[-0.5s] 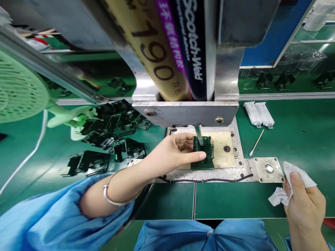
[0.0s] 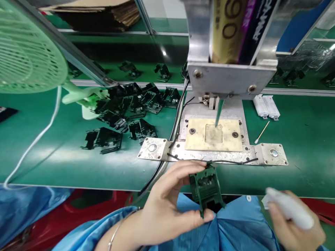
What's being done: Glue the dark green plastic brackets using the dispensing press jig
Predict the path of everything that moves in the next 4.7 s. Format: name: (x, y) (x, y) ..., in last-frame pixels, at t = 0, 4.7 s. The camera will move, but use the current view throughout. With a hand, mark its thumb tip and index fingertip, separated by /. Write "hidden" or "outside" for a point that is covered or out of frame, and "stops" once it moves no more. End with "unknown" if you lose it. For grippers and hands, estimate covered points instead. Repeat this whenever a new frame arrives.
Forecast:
white wiping cloth: (288, 206) (295, 161)
left hand: (209, 211)/(204, 170) (178, 132)/(176, 122)
right hand: (268, 197)/(271, 196) (283, 155)/(281, 159)

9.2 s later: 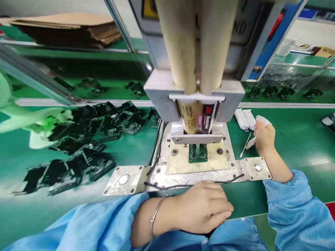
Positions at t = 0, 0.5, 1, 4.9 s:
white wiping cloth: hidden (261, 125) hidden (262, 147)
left hand: (229, 214)/(234, 214) (233, 224)/(225, 219) (157, 149)/(153, 154) unknown

